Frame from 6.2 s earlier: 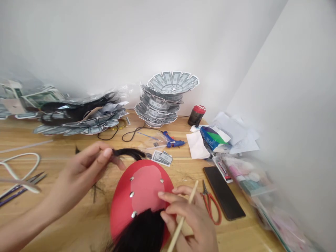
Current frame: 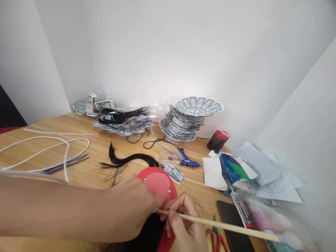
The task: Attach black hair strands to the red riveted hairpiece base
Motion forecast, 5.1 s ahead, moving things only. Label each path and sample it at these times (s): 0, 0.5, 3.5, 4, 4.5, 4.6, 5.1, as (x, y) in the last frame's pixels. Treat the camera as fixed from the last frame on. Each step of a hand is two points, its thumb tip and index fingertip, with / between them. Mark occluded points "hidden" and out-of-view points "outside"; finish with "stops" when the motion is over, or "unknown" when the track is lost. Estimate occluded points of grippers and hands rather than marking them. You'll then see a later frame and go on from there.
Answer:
wooden stick: (218, 225) (209, 212) hidden hidden (201, 225) (202, 226) (198, 227)
thin black hair strand: hidden hidden (142, 202) (141, 202) (142, 193) (141, 192) (140, 190)
left hand: (140, 210)/(149, 217) (126, 212)/(146, 219) (147, 193)/(151, 213) (147, 193)/(150, 212) (146, 184)/(145, 200) (146, 182)/(142, 198) (145, 180)/(142, 195)

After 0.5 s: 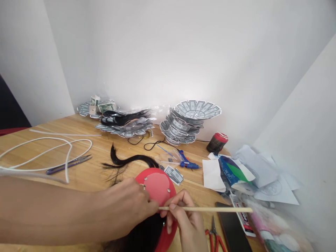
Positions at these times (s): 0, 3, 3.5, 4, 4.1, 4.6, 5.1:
wooden stick: (206, 209) hidden hidden (198, 222) (199, 222) (196, 223) (193, 225)
thin black hair strand: hidden (143, 200) (142, 199) (143, 190) (142, 190) (141, 188) hidden
left hand: (127, 209)/(146, 217) (148, 191)/(151, 210) (148, 191)/(150, 209) (147, 182)/(146, 198) (147, 180)/(143, 196) (146, 179)/(142, 194) unknown

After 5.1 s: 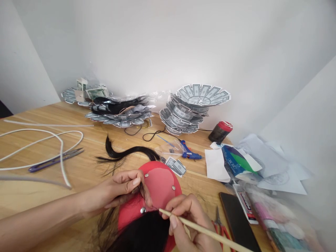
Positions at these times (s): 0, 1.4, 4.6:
wooden stick: (206, 231) (223, 228) hidden
thin black hair strand: hidden (140, 190) (132, 178)

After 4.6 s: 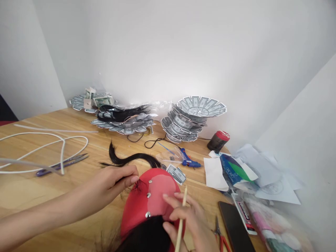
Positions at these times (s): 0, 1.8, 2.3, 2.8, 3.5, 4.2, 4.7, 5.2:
wooden stick: hidden (219, 172) (226, 174) (187, 179) (214, 182) (215, 180) (229, 181) (179, 182)
thin black hair strand: (138, 183) (167, 152) (156, 141) (156, 151) (169, 166) (174, 165) (112, 123) hidden

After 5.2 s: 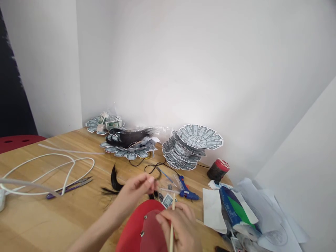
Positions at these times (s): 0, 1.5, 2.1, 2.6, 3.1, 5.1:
wooden stick: (172, 223) (198, 225) (176, 224) (174, 223) (177, 229) outside
thin black hair strand: hidden (160, 191) (162, 204) (160, 198) (164, 204) hidden
right hand: (163, 213)/(160, 218) (185, 202)/(180, 216) (165, 210)/(163, 207) (162, 205)/(156, 208) (164, 206)/(160, 200) outside

